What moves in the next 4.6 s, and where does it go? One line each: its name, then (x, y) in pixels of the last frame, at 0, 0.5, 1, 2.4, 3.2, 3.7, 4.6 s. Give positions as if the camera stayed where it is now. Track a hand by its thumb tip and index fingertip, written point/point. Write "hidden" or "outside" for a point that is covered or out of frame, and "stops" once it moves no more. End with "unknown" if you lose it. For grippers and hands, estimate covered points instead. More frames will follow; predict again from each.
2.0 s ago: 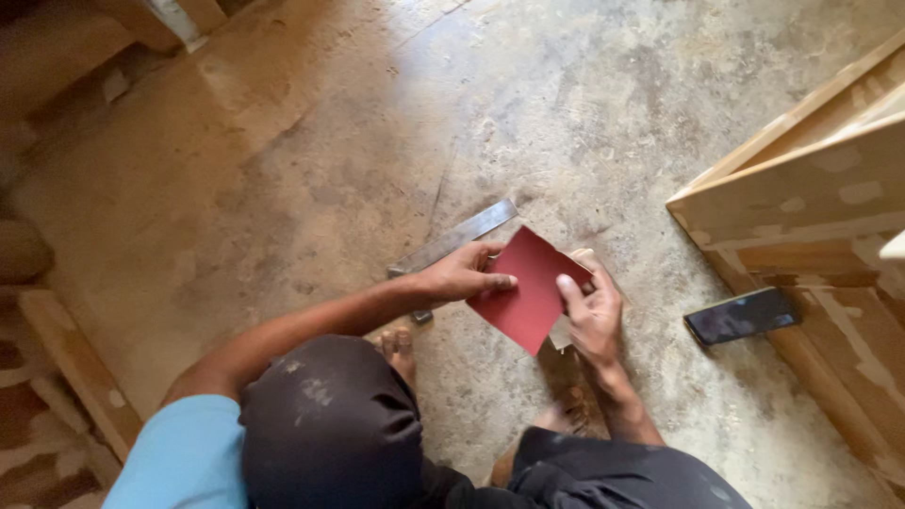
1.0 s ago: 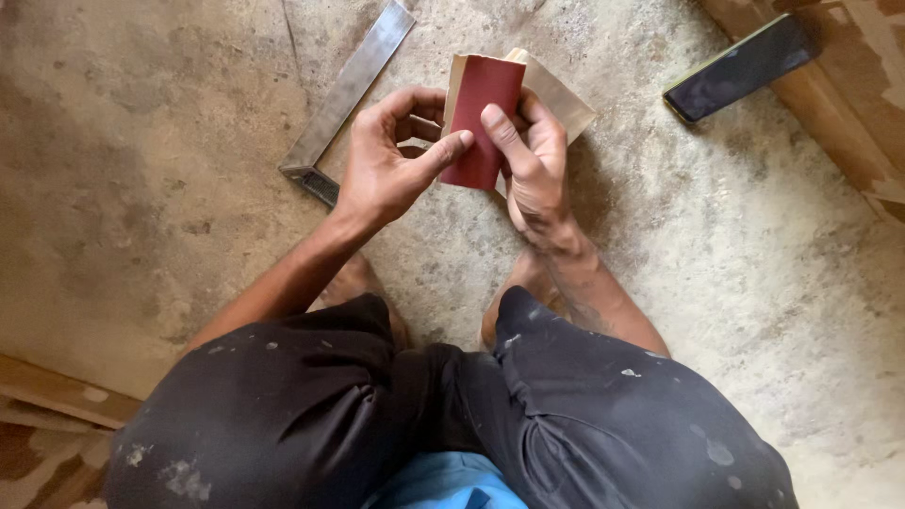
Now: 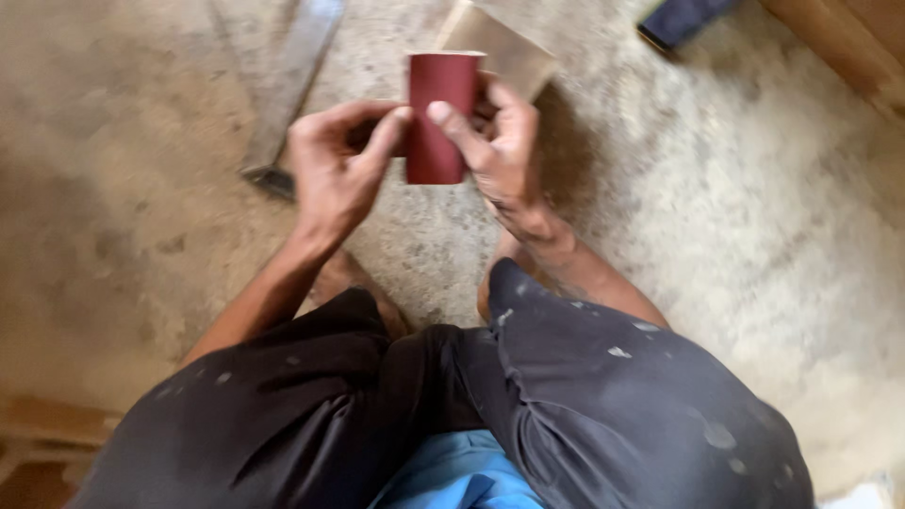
red sandpaper: (440, 117) (429, 121) (422, 128) (431, 214) (404, 212) (369, 195) (313, 170)
wooden block: (501, 54) (501, 54) (501, 54) (501, 54) (501, 54) (474, 59) (445, 39)
left hand: (399, 115)/(405, 104) (389, 113)/(394, 109) (380, 127)/(385, 121) (411, 190)/(402, 191) (370, 220)/(382, 201) (336, 200)/(342, 193) (287, 181)/(295, 171)
right hand: (439, 115)/(444, 79) (454, 120)/(461, 93) (438, 148)/(445, 114) (460, 213)/(473, 197) (510, 195)/(600, 67) (460, 140)/(537, 9) (408, 90)/outside

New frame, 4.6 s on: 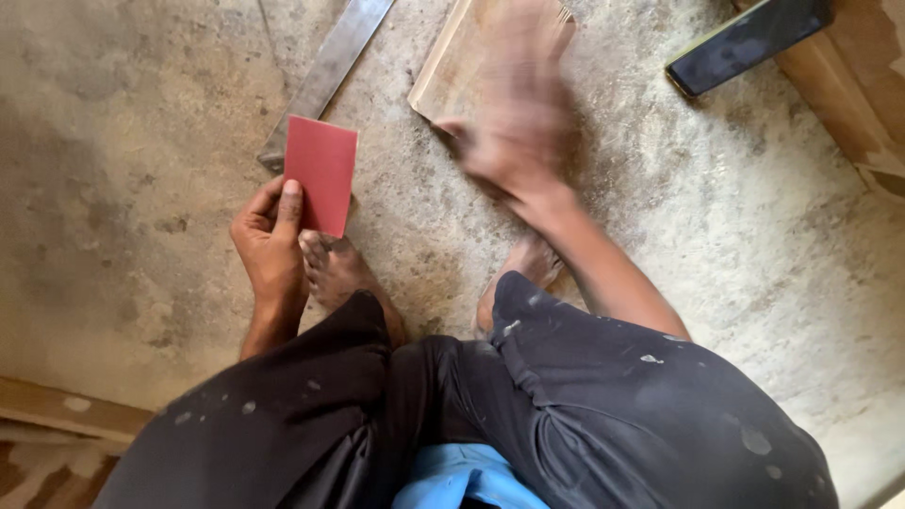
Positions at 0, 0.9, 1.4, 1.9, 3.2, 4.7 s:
red sandpaper: (320, 175) (493, 209) (513, 204) (502, 226) (533, 172) (419, 95)
metal try square: (328, 73) (328, 73) (328, 73) (282, 100) (475, 110) (396, 113)
wooden block: (478, 64) (473, 89) stops
left hand: (292, 185)/(300, 174) (416, 112)/(406, 108) (243, 106)/(195, 116) (241, 177)/(204, 173) (415, 138)/(385, 90) (382, 130)/(361, 83)
right hand: (434, 109)/(512, 22) (496, 215)/(497, 194) (510, 200)/(512, 181) (500, 223)/(500, 201) (508, 162)/(533, 127) (390, 97)/(433, 74)

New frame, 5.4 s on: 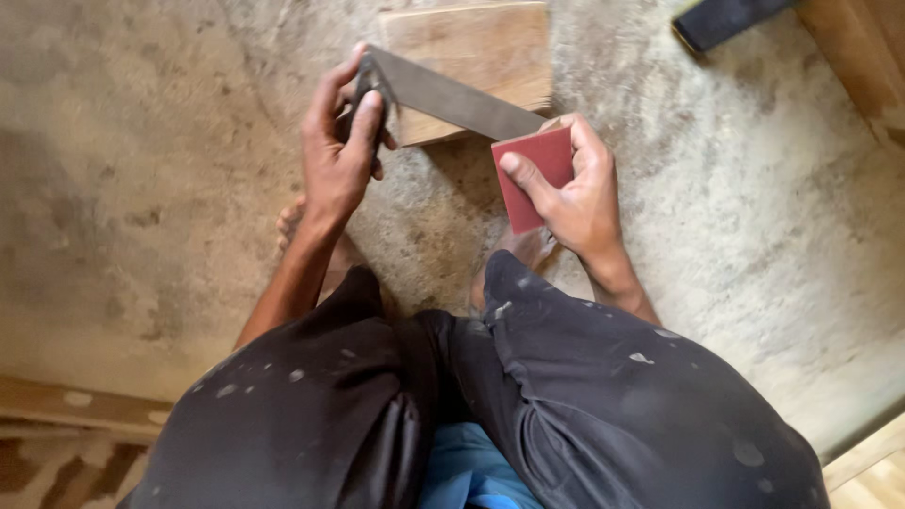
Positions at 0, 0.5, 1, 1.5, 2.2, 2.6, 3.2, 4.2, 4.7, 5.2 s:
red sandpaper: (534, 177) (550, 126) (558, 129) (567, 122) (464, 120) (463, 115) (463, 104) (452, 102) (458, 132) (458, 119)
metal try square: (445, 96) (461, 110) (475, 135) (478, 142) (415, 117) (415, 120) (415, 119) (409, 120) stops
left hand: (374, 100)/(362, 50) (389, 94)/(381, 38) (396, 95)/(394, 38) (397, 106)/(393, 27) (418, 125)/(406, 84) (421, 128)/(415, 97) (419, 128)/(412, 96) (419, 129)/(410, 98) (416, 125)/(405, 91) (415, 132)/(403, 99)
right hand: (506, 155)/(535, 147) (526, 109)/(555, 56) (530, 112)/(552, 91) (540, 108)/(560, 86) (437, 107)/(465, 97) (434, 98)/(467, 92) (434, 78)/(469, 64) (419, 87)/(454, 82) (429, 108)/(457, 94) unknown

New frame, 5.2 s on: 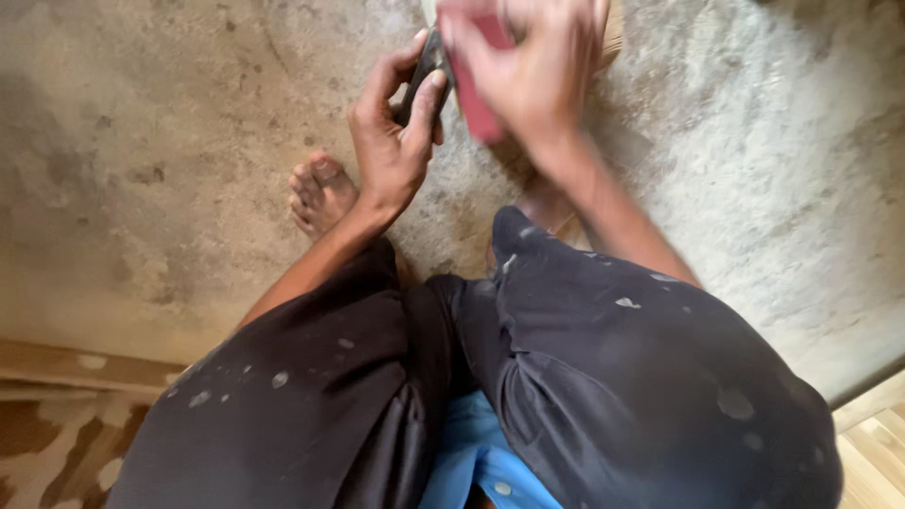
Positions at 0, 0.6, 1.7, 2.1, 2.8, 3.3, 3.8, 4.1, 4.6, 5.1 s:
red sandpaper: (491, 67) (493, 45) (456, 66) (444, 32) (467, 58) (450, 21) (506, 5) outside (494, 8) (504, 23)
metal try square: (428, 68) (452, 54) (427, 62) (427, 63) (426, 61) (430, 56) (498, 94) (501, 108) stops
left hand: (439, 81)/(426, 40) (432, 78)/(434, 83) (432, 74)/(428, 79) (433, 78)/(428, 88) (430, 75)/(427, 85) (436, 71)/(428, 83) (435, 49)/(433, 66) (446, 57)/(438, 73) (445, 60)/(436, 74) (445, 60)/(435, 81)

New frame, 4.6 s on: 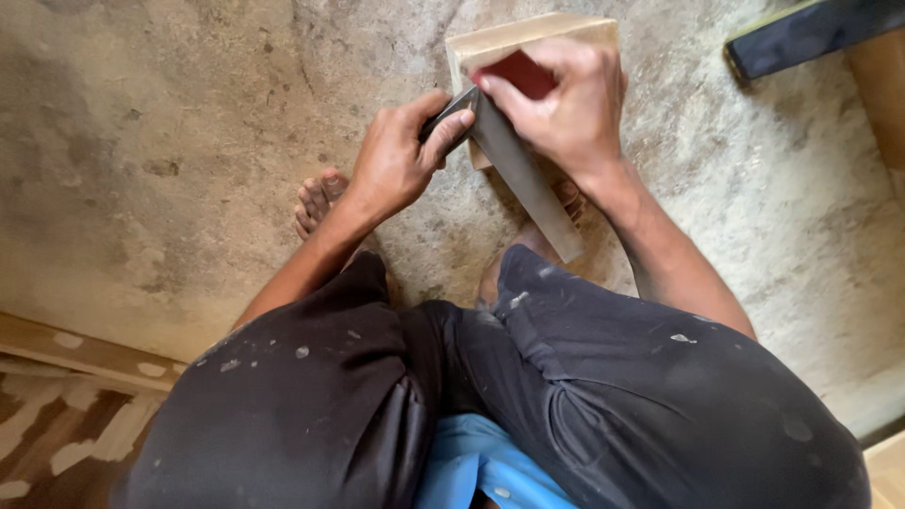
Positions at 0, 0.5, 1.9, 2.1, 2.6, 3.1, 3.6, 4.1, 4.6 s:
red sandpaper: (515, 79) (521, 92) (525, 92) (521, 88) (521, 90) (571, 145) (583, 240) (586, 179) (566, 201)
metal try square: (515, 158) (517, 157) (521, 162) (521, 160) (519, 162) (513, 136) (338, 70) (360, 63) (572, 93)
left hand: (469, 115)/(458, 125) (469, 114)/(456, 130) (476, 113)/(455, 130) (476, 114)/(458, 130) (477, 112)/(456, 132) (455, 97)/(448, 124) (321, 57)/(346, 72) (335, 59)/(369, 89) (444, 106)/(457, 107)
right hand: (485, 76)/(493, 58) (497, 81)/(507, 73) (500, 71)/(512, 77) (500, 73)/(512, 77) (500, 73)/(506, 72) (544, 124)/(550, 111) (556, 225)/(565, 210) (569, 159)/(578, 149) (542, 187)/(560, 172)

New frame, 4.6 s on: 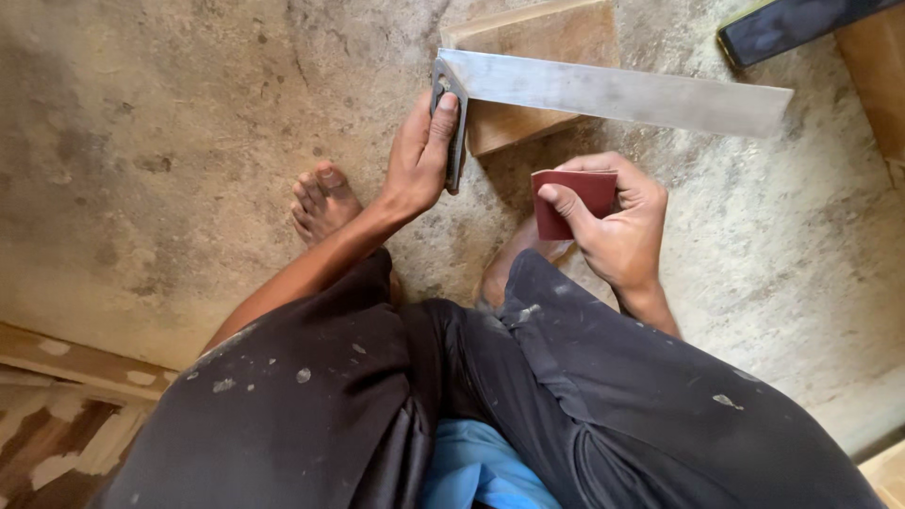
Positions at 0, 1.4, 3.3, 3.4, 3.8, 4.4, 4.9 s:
red sandpaper: (573, 202) (538, 128) (518, 67) (507, 87) (505, 74) (499, 85) (498, 91)
metal try square: (580, 89) (482, 87) hidden hidden (452, 110) (453, 107) (460, 100)
right hand: (548, 187)/(566, 172) (534, 175)/(507, 105) (497, 118)/(485, 68) (493, 125)/(483, 77) (488, 112)/(482, 67) (494, 112)/(481, 78) (492, 117)/(480, 89)

